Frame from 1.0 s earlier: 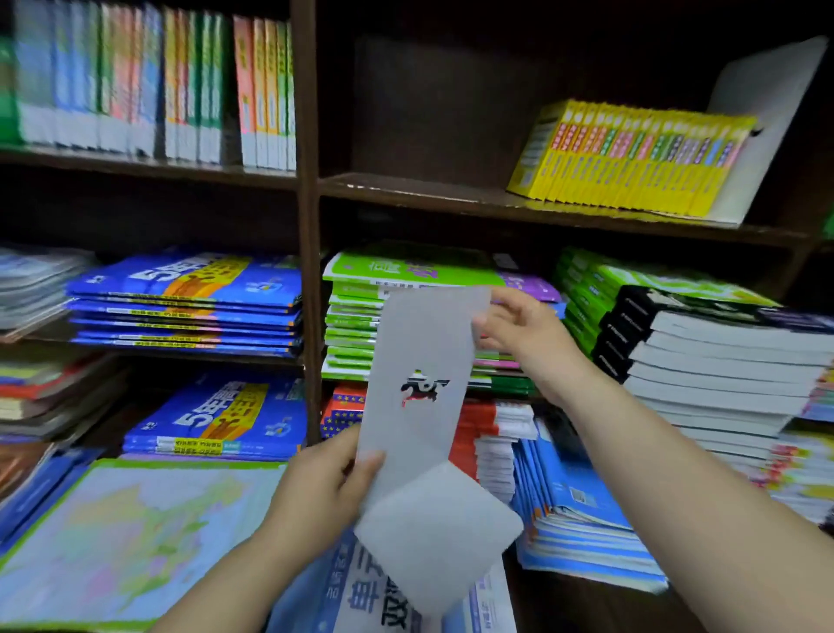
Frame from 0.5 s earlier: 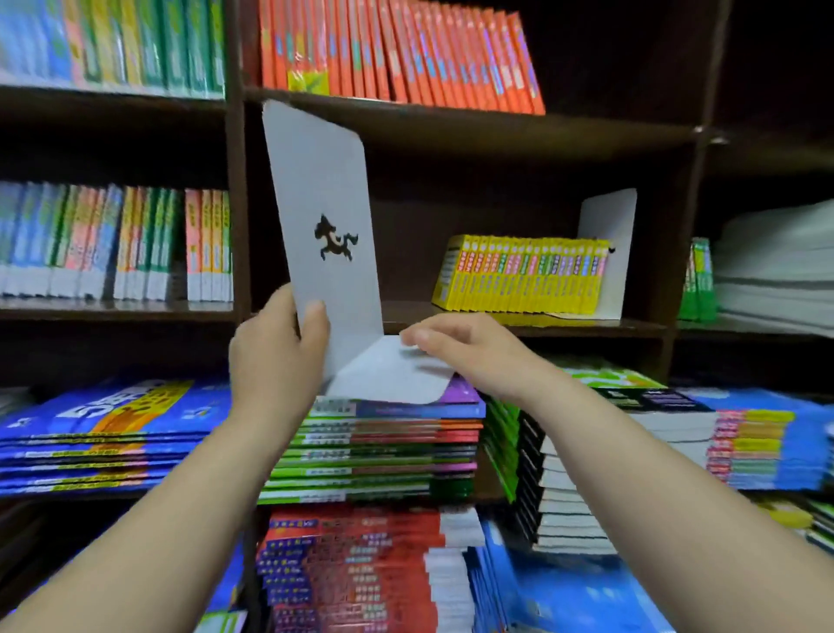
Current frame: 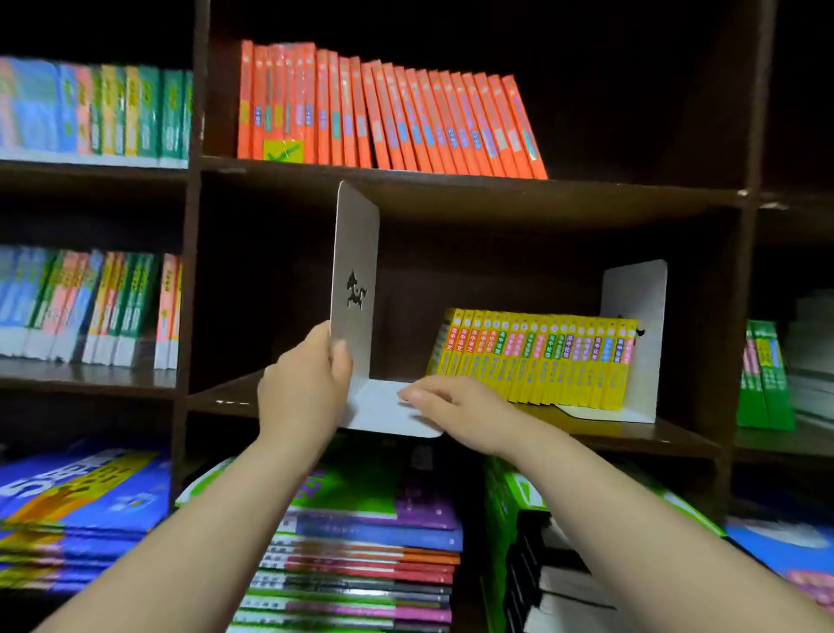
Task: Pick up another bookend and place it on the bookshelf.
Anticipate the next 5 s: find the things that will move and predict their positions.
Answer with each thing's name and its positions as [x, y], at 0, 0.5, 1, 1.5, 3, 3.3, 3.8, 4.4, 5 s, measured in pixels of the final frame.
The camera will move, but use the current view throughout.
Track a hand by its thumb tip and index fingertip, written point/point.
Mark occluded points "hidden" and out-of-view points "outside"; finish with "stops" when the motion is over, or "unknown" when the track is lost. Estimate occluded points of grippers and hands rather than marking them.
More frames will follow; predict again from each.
white metal bookend with horse cutout: [356, 320] [366, 331] [360, 330] [359, 327] [359, 330] [366, 333] [400, 327] [431, 332] [439, 334]
bunch of small yellow books: [460, 351] [460, 351] [460, 351] [464, 354] [450, 339] [451, 332] [455, 338] [456, 350] [463, 357]
left hand: [334, 336]/[331, 345] [350, 341]/[341, 336] [346, 344]/[335, 331] [434, 347]/[434, 321] [361, 361]/[336, 308] [386, 417]/[367, 322] [416, 401]/[393, 325] [439, 400]/[425, 327] [442, 395]/[436, 334]
right hand: [405, 392]/[394, 399] [426, 408]/[416, 399] [473, 337]/[497, 301] [481, 343]/[496, 298] [436, 313]/[478, 295] [442, 301]/[481, 286] [450, 305]/[485, 292] [438, 315]/[477, 300] [442, 320]/[476, 288]

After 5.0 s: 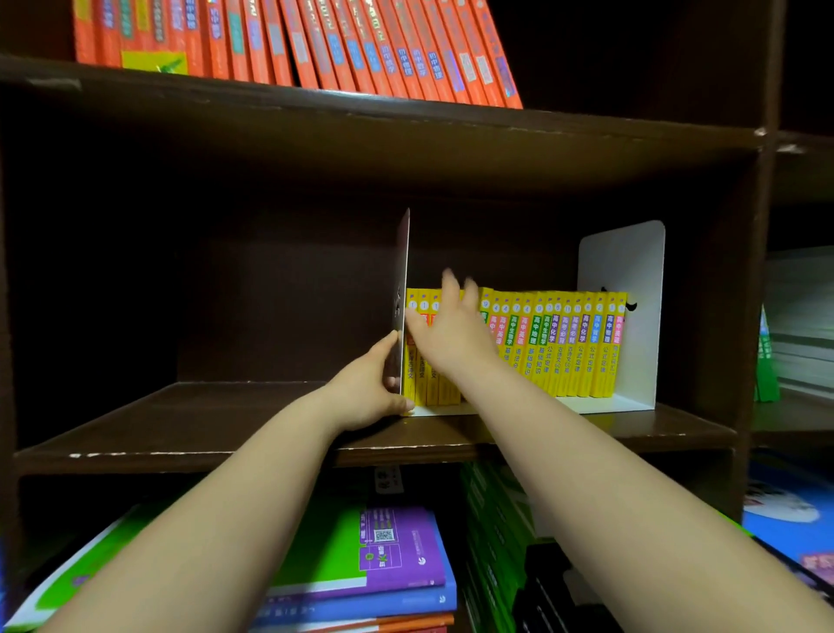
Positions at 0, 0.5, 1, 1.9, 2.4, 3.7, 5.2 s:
left hand: [414, 403]/[398, 323] [416, 400]/[407, 317] [421, 402]/[414, 322] [423, 399]/[414, 319] [417, 377]/[414, 323] stops
right hand: [406, 305]/[445, 263] [465, 323]/[475, 267] [476, 320]/[480, 266] [502, 349]/[510, 275] [551, 375]/[549, 310] [465, 366]/[413, 346] [580, 362]/[581, 366]

